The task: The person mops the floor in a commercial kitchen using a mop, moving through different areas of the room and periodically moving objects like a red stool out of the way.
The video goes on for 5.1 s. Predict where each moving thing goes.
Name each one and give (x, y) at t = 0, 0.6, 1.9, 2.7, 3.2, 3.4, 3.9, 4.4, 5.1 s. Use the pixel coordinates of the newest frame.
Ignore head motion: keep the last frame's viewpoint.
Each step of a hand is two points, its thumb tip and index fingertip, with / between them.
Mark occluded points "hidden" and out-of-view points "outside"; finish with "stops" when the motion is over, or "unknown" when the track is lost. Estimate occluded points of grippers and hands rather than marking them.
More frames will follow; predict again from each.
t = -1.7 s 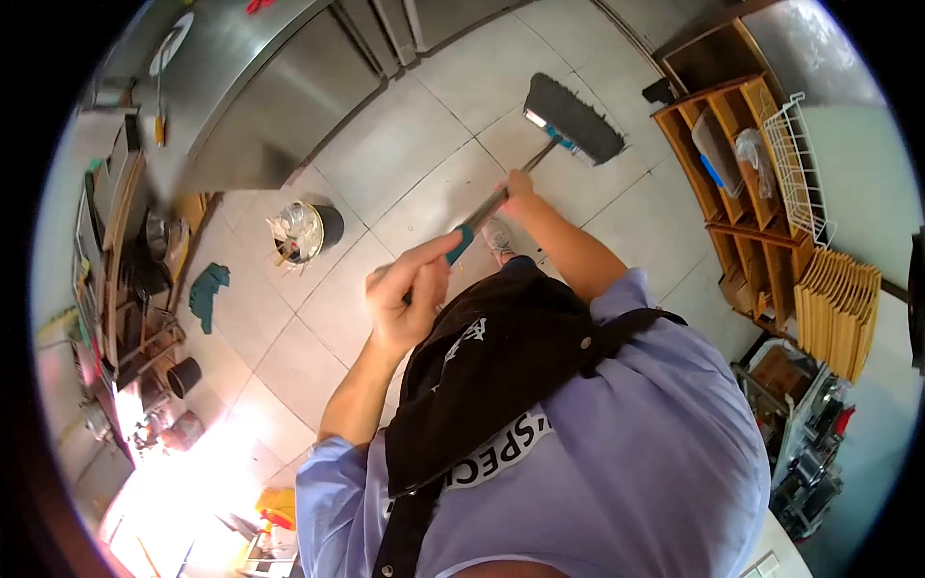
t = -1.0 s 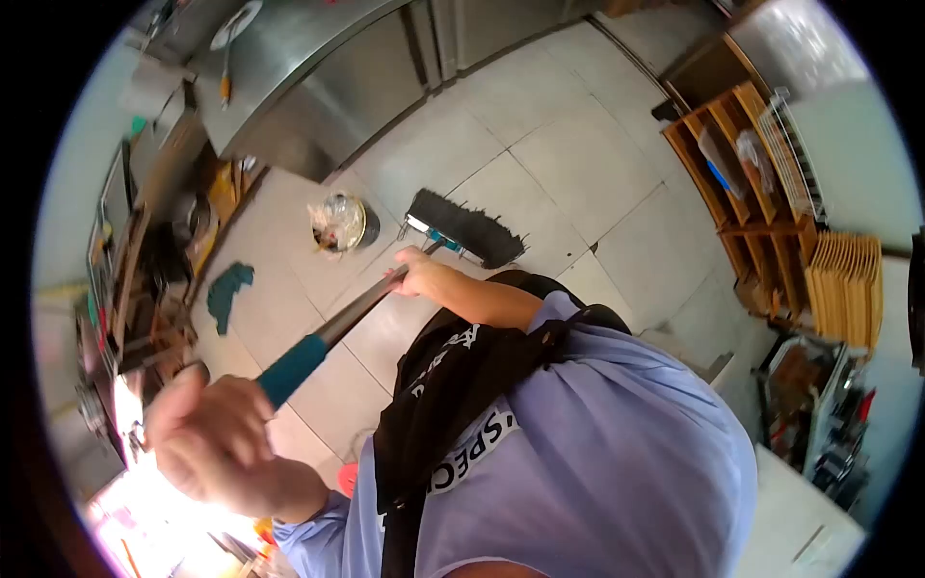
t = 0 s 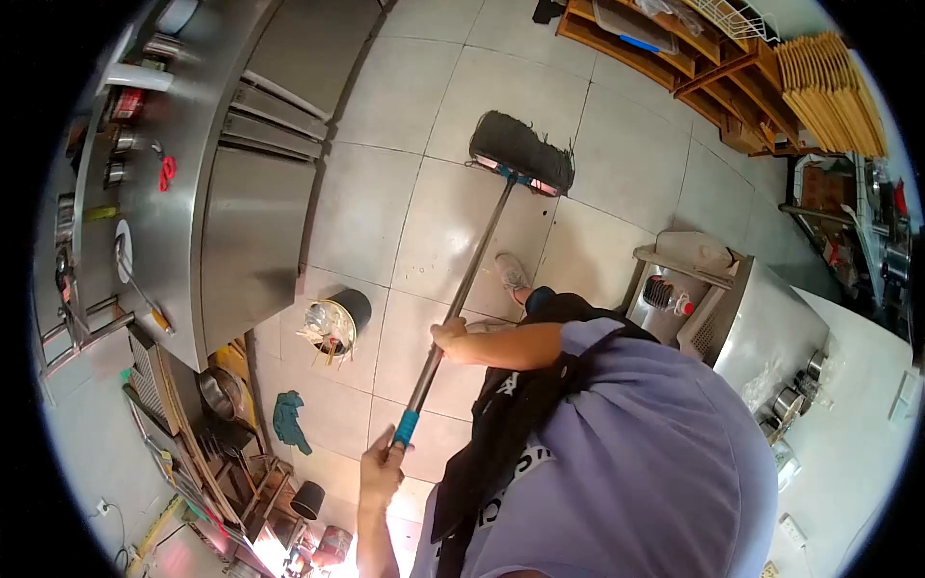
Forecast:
mop with metal handle and teal grip: (474, 267) (543, 156) (472, 407) (583, 356) (480, 452) (450, 475) (464, 467) (527, 436) (420, 497)
left hand: (399, 447)/(395, 430) (514, 267)/(517, 266) (393, 530)/(385, 511) (523, 465)/(520, 454) (398, 527)/(400, 515) (363, 552)/(361, 537) (371, 548)/(370, 534) (437, 511)/(437, 495) (327, 536)/(331, 522)
right hand: (435, 329)/(446, 329) (513, 191)/(517, 194) (422, 429)/(426, 424) (555, 345)/(577, 335) (454, 438)/(477, 431) (413, 456)/(437, 453) (420, 461)/(448, 459) (495, 424)/(518, 422) (394, 477)/(417, 479)

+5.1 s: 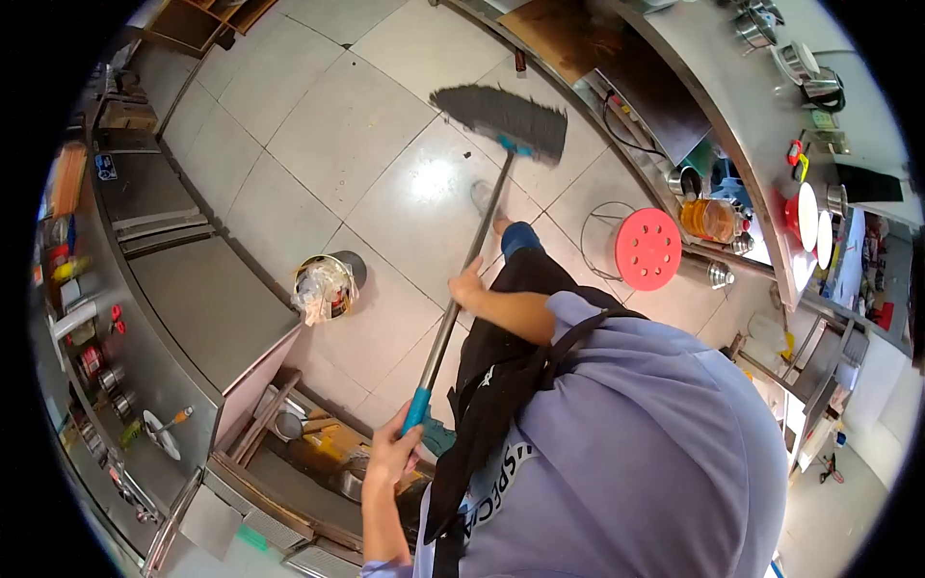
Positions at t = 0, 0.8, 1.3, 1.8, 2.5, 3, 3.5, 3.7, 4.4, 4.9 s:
mop with metal handle and teal grip: (478, 241) (502, 248) (568, 171) (483, 301) (311, 292) (290, 143) (351, 176) (395, 263) (414, 286) (342, 199)
left hand: (422, 429)/(413, 403) (427, 423)/(413, 405) (533, 299)/(517, 274) (408, 491)/(383, 457) (307, 523)/(283, 502) (281, 217)/(296, 217) (395, 281)/(411, 280) (460, 401)/(475, 396) (522, 523)/(514, 516) (378, 335)/(397, 330)
right hand: (454, 281)/(485, 258) (462, 310)/(482, 292) (549, 191)/(567, 184) (465, 269)/(463, 285) (330, 243)/(334, 250) (319, 161)/(324, 163) (379, 193)/(386, 185) (417, 293)/(425, 279) (434, 359)/(440, 357) (362, 215)/(376, 214)

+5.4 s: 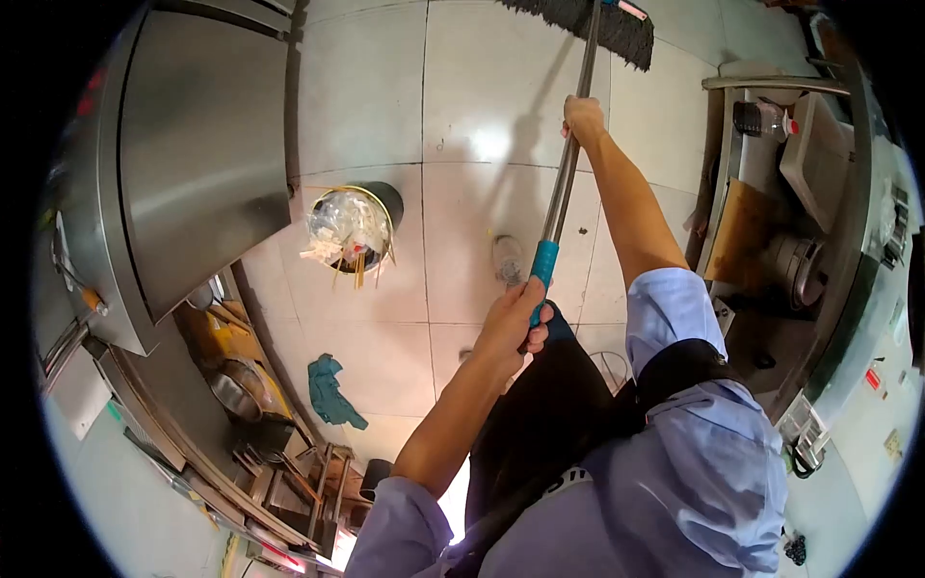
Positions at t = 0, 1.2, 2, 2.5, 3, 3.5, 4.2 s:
mop with metal handle and teal grip: (572, 144) (537, 260) (457, 245) (423, 389) (459, 457) (462, 416) (479, 430)
left hand: (539, 279)/(550, 287) (450, 484)/(465, 485) (433, 477)/(440, 476) (435, 553)/(444, 548) outside/(447, 577) (462, 562)/(458, 560) (485, 539)/(486, 533)
right hand: (568, 97)/(565, 118) (504, 290)/(512, 296) (449, 253)/(460, 259) (428, 376)/(444, 362) (447, 496)/(450, 495) (449, 489)/(460, 482) (469, 411)/(479, 400)

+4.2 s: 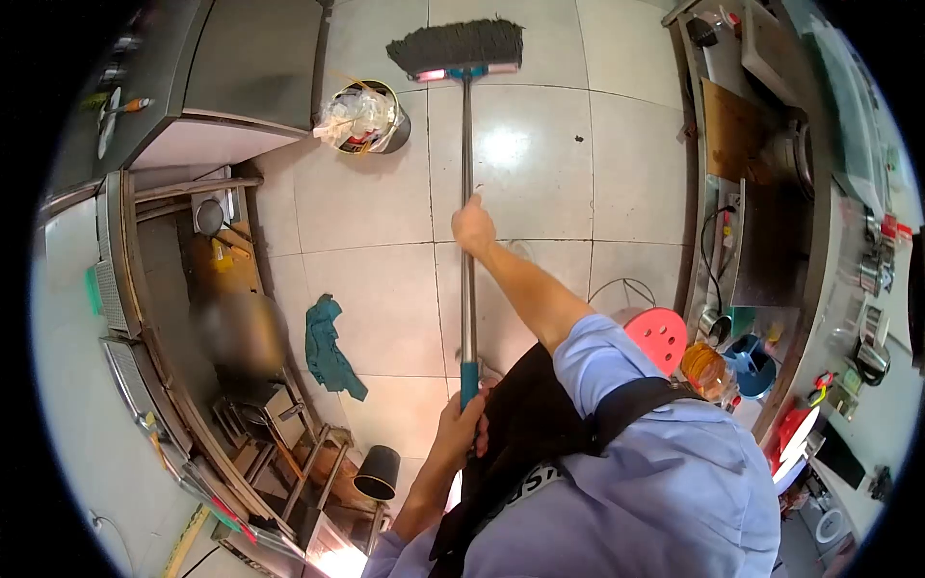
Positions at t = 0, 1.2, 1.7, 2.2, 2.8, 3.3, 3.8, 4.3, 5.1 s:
mop with metal handle and teal grip: (468, 188) (480, 335) (622, 245) (529, 360) (439, 438) (529, 358) (591, 331) (458, 375) (289, 415)
left hand: (483, 399)/(486, 397) (425, 542)/(420, 535) (598, 390)/(592, 393) (462, 494)/(456, 494) (378, 555)/(371, 555) (400, 512)/(392, 505) (507, 466)/(490, 454) (378, 518)/(367, 504) (320, 541)/(324, 528)
right hand: (462, 210)/(475, 205) (445, 413)/(450, 412) (595, 253)/(611, 243) (495, 387)/(519, 372) (413, 451)/(416, 450) (491, 395)/(496, 391) (591, 302)/(597, 301) (480, 337)/(476, 340) (308, 418)/(311, 406)

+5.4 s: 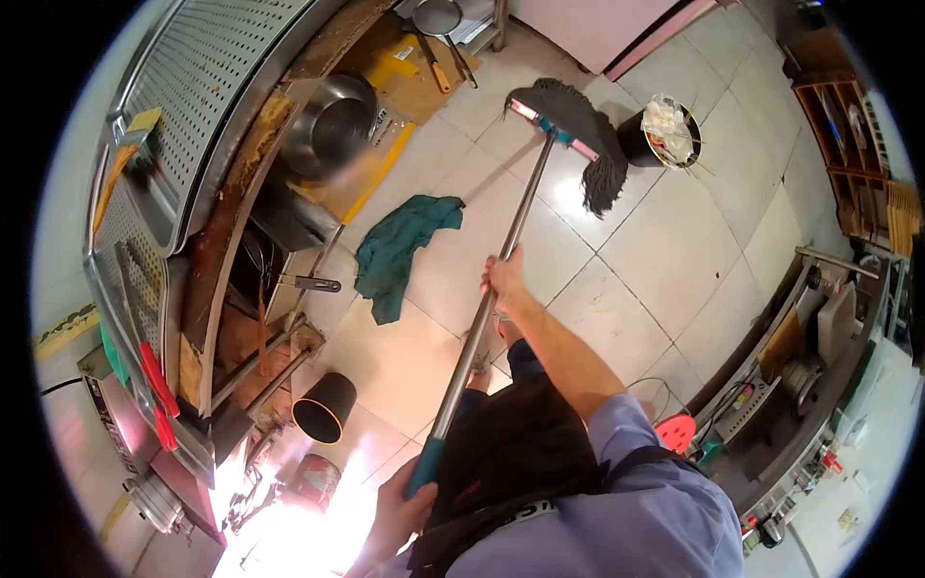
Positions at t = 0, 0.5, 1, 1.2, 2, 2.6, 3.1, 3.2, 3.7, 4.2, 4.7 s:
mop with metal handle and teal grip: (510, 243) (503, 208) (451, 401) (444, 455) (535, 414) (615, 424) (479, 519) (459, 523) (452, 514) (574, 493) (597, 513)
left hand: (436, 487)/(429, 462) (447, 430)/(441, 406) (414, 553)/(416, 539) outside outside/(419, 570) (567, 532)/(562, 522) outside outside outside (461, 575)/(459, 569) (539, 572)/(536, 570)
right hand: (494, 259)/(506, 247) (498, 218)/(511, 211) (443, 394)/(456, 384) (436, 442)/(449, 432) (476, 486)/(481, 485) (595, 405)/(610, 395) (461, 519)/(480, 511) (435, 538)/(442, 531) (427, 557)/(428, 553) (550, 502)/(549, 504) (573, 504)/(591, 495)

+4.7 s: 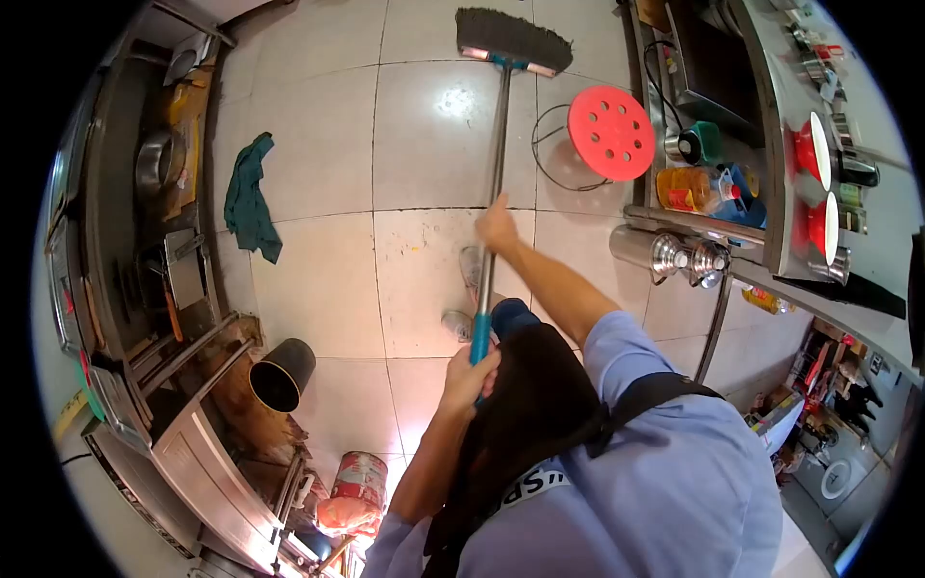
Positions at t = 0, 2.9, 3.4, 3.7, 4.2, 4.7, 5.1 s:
mop with metal handle and teal grip: (497, 181) hidden hidden hidden (507, 193) (622, 116) (627, 84)

